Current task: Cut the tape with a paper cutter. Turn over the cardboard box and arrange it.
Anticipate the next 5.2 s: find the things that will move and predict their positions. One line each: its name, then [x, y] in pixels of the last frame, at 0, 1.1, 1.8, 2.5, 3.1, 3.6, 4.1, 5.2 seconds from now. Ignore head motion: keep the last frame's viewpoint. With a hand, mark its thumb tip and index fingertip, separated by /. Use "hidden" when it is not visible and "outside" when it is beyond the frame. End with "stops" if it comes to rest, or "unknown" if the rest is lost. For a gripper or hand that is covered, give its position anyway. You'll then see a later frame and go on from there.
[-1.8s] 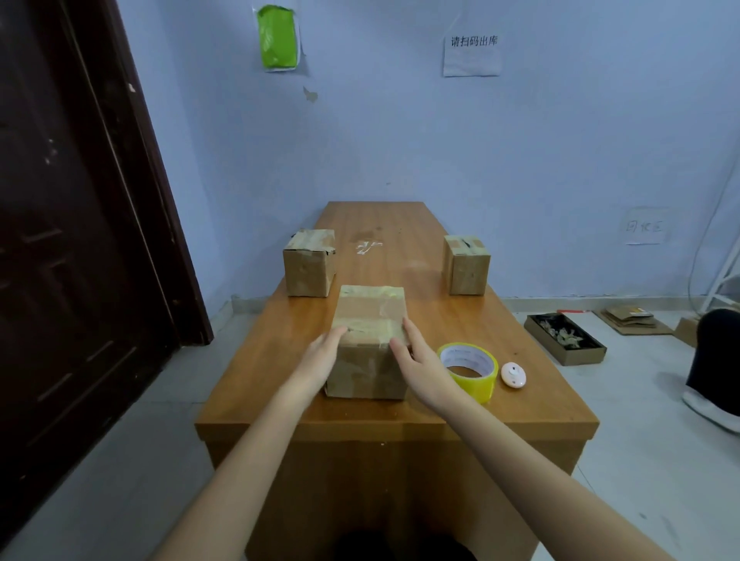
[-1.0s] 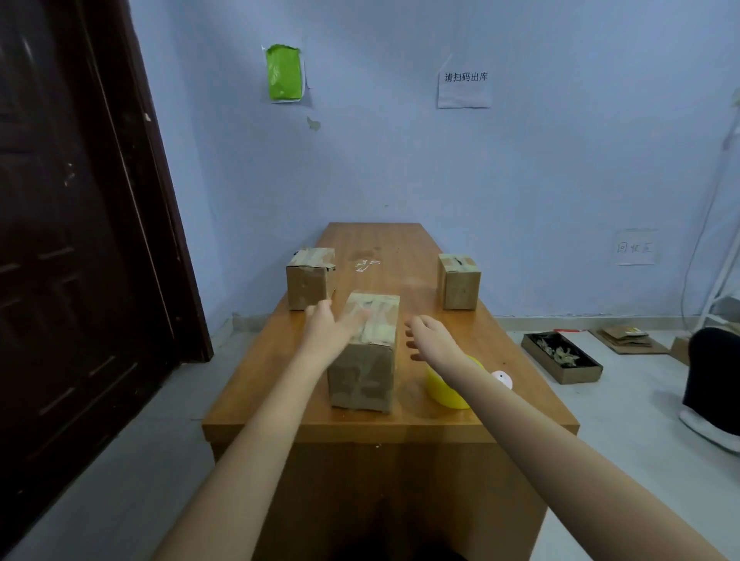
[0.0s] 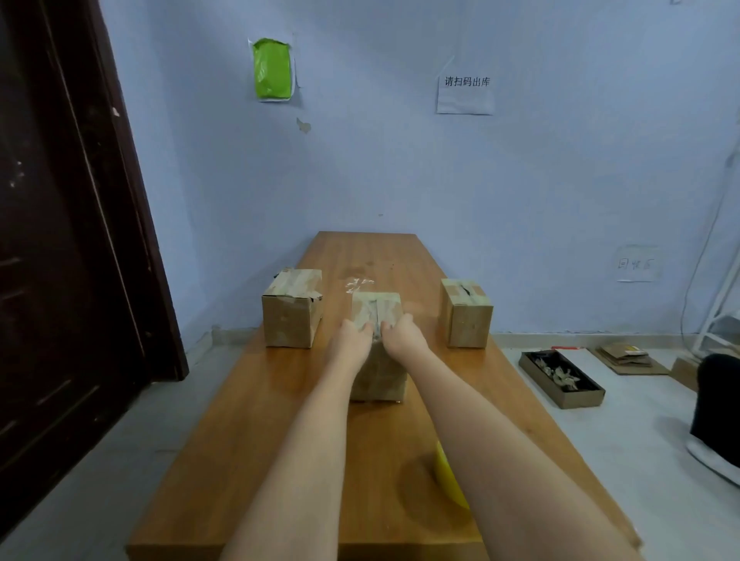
taped brown cardboard box: [378, 348] [384, 310] stops
brown cardboard box with torn holes: [293, 309] [293, 309] [292, 306] [289, 298] [368, 429] [379, 462] [381, 455] [382, 444]
left hand: [368, 320]/[351, 327] [376, 287]/[374, 286] [277, 288]/[262, 293] [272, 268]/[264, 282] [373, 414]/[365, 368] [374, 458]/[381, 428] [365, 469]/[377, 448] [373, 435]/[367, 403]
right hand: [387, 320]/[403, 322] [395, 287]/[395, 287] [302, 290]/[313, 287] [303, 270]/[322, 270] [368, 424]/[383, 378] [396, 467]/[394, 436] [397, 464]/[388, 448] [377, 460]/[402, 387]

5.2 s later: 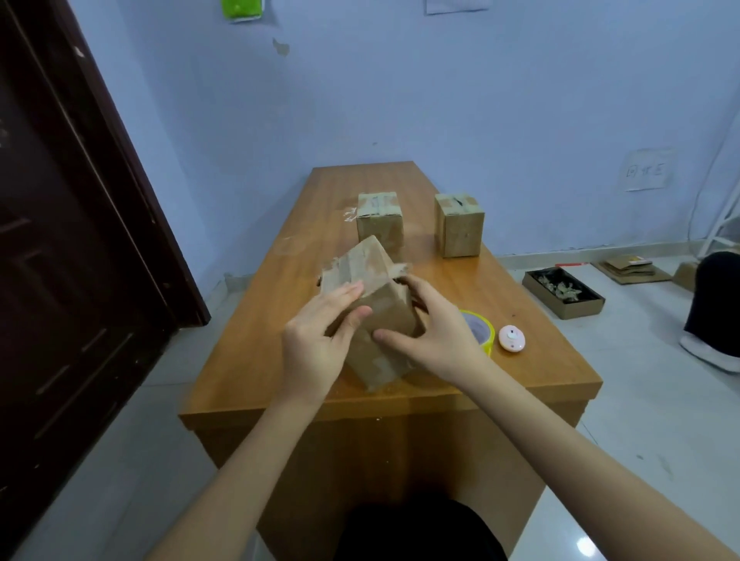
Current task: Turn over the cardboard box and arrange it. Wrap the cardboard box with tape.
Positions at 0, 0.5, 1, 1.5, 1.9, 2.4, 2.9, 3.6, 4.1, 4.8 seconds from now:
brown cardboard box with torn holes: [372, 312] [369, 326] [365, 328] [365, 329] [365, 327] [364, 326] [373, 327] [369, 336] stops
yellow tape roll: [469, 335] [469, 335] [469, 335] [469, 335] [469, 335] [469, 335] [458, 337] [458, 292] [421, 295] [412, 284]
left hand: [365, 307]/[358, 284] [344, 350]/[329, 327] [338, 342]/[314, 309] [341, 348]/[324, 316] [346, 344]/[342, 317] [342, 343]/[340, 316] [345, 342]/[348, 326] [383, 268]/[387, 247] [379, 280]/[386, 263] [373, 288]/[375, 269]
right hand: [372, 330]/[390, 273] [347, 343]/[353, 289] [352, 350]/[341, 313] [354, 350]/[346, 332] [358, 349]/[353, 325] [374, 331]/[370, 307] [449, 369]/[459, 301] [466, 332]/[459, 244] [428, 345]/[424, 246] [407, 329]/[433, 234]

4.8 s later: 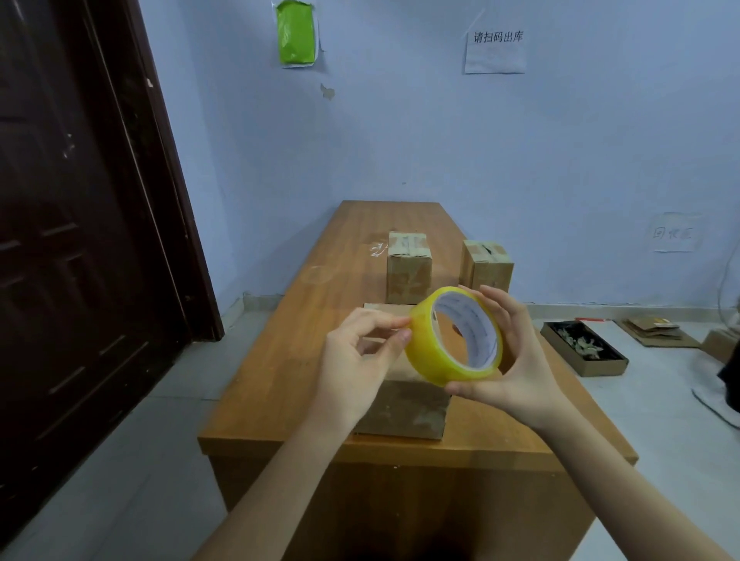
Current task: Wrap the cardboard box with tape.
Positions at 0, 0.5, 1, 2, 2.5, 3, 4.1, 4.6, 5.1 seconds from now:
brown cardboard box with torn holes: [401, 382] [401, 382] [401, 382] [401, 382] [401, 382] [394, 379] [403, 373] [413, 370] [413, 368]
yellow tape roll: [454, 337] [443, 336] [436, 334] [416, 331] [412, 334] [414, 334] [452, 333] [457, 333] [478, 337]
left hand: [412, 335]/[417, 317] [390, 319]/[396, 325] [391, 306]/[392, 324] [328, 319]/[326, 339] [337, 344]/[339, 361] [348, 360]/[357, 380] [408, 384]/[379, 326] [418, 391]/[388, 351] [416, 392]/[392, 355]
right hand: [444, 381]/[473, 287] [438, 371]/[460, 292] [433, 361]/[452, 292] [446, 327]/[438, 303] [442, 320]/[419, 289] [422, 345]/[420, 319] [471, 332]/[463, 326] [461, 341]/[463, 341] [491, 338]/[490, 333]

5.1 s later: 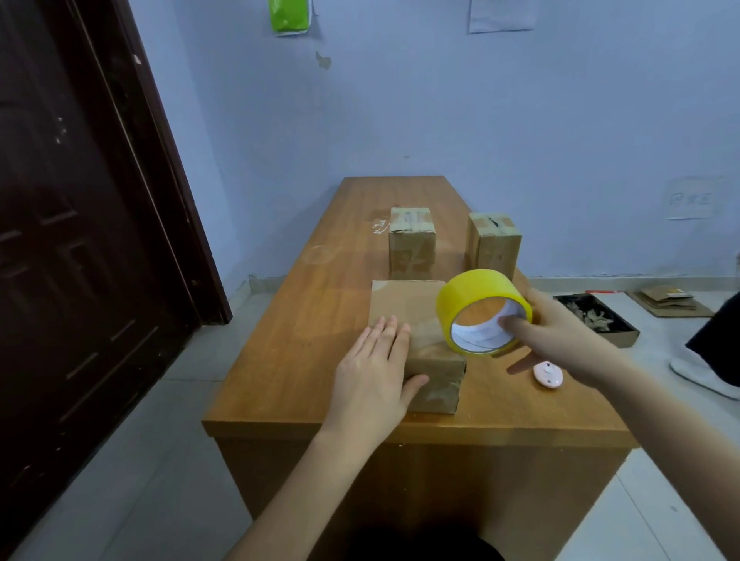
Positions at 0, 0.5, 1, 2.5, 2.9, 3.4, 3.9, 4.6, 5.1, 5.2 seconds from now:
brown cardboard box with torn holes: [415, 347] [416, 346] [415, 344] [412, 343] [409, 339] [414, 332] [387, 344] [380, 346] [386, 343] [386, 342]
yellow tape roll: [483, 313] [493, 317] [502, 345] [495, 349] [497, 349] [476, 296] [408, 295] [427, 295] [450, 303] [448, 302]
left hand: [420, 370]/[394, 334] [420, 367]/[396, 332] [417, 383]/[394, 335] [432, 362]/[415, 298] [438, 392]/[440, 327] [451, 343]/[422, 282] [388, 349]/[346, 305] [379, 347]/[356, 296] [379, 355]/[354, 321] [382, 350]/[351, 315]
right hand: [497, 314]/[496, 309] [484, 337]/[478, 326] [488, 365]/[483, 356] [480, 364]/[476, 367] [480, 364]/[478, 366] [463, 312]/[455, 319] [419, 300]/[432, 302] [432, 304]/[435, 300] [448, 324]/[441, 315] [449, 321]/[442, 312]

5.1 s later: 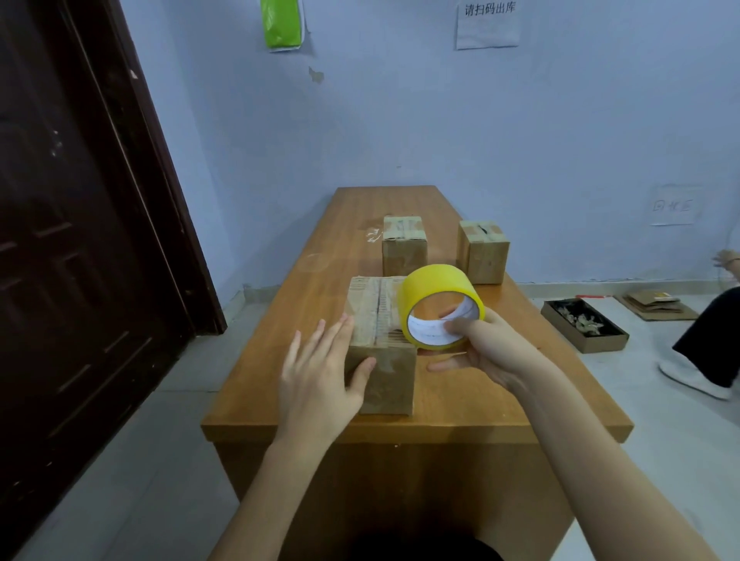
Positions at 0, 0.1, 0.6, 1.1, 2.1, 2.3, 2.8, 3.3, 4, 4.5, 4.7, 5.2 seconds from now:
brown cardboard box with torn holes: [380, 345] [380, 345] [378, 344] [378, 341] [380, 341] [378, 341] [377, 340] [375, 339] [413, 348] [398, 355] stops
yellow tape roll: [441, 307] [439, 306] [442, 308] [457, 329] [456, 346] [455, 341] [462, 339] [470, 350] [435, 313] [402, 315] [426, 314] [441, 315]
left hand: [374, 357]/[349, 325] [376, 352]/[347, 319] [390, 359]/[375, 320] [407, 353]/[394, 318] [413, 352]/[367, 292] [430, 356]/[413, 285] [430, 354]/[417, 289] [427, 352]/[414, 288] [407, 349]/[367, 308] [378, 379]/[358, 343] [375, 374]/[358, 343] [381, 374]/[362, 345]
right hand: [440, 326]/[432, 318] [440, 324]/[433, 316] [450, 321]/[446, 317] [464, 340]/[457, 340] [457, 366]/[452, 365] [465, 361]/[460, 363] [479, 354]/[474, 356] [487, 356]/[485, 362] [438, 319]/[436, 316] [415, 322]/[411, 317] [444, 318]/[439, 315] [453, 322]/[447, 319]

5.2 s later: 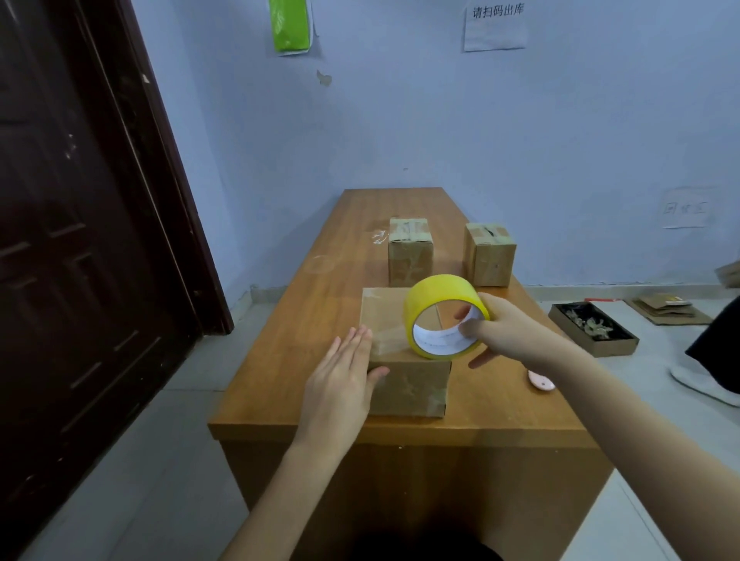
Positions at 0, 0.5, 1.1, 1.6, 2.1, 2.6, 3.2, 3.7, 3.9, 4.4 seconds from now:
brown cardboard box with torn holes: [405, 353] [405, 351] [404, 350] [409, 347] [406, 347] [400, 346] [409, 346] [388, 355] stops
yellow tape roll: [446, 317] [475, 323] [495, 334] [492, 370] [484, 369] [483, 365] [432, 301] [406, 310] [407, 309] [421, 310]
left hand: [385, 375]/[367, 346] [389, 364]/[369, 342] [405, 366]/[394, 342] [436, 388]/[426, 332] [410, 379]/[375, 330] [448, 399]/[441, 338] [429, 342]/[389, 304] [385, 358]/[357, 325] [385, 357]/[357, 323] [390, 355]/[362, 320]
right hand: [458, 324]/[452, 321] [501, 323]/[490, 319] [515, 331]/[513, 327] [489, 382]/[486, 380] [488, 374]/[485, 379] [482, 376]/[480, 370] [437, 309]/[431, 312] [424, 305]/[419, 303] [412, 317]/[420, 313] [435, 309]/[431, 307]

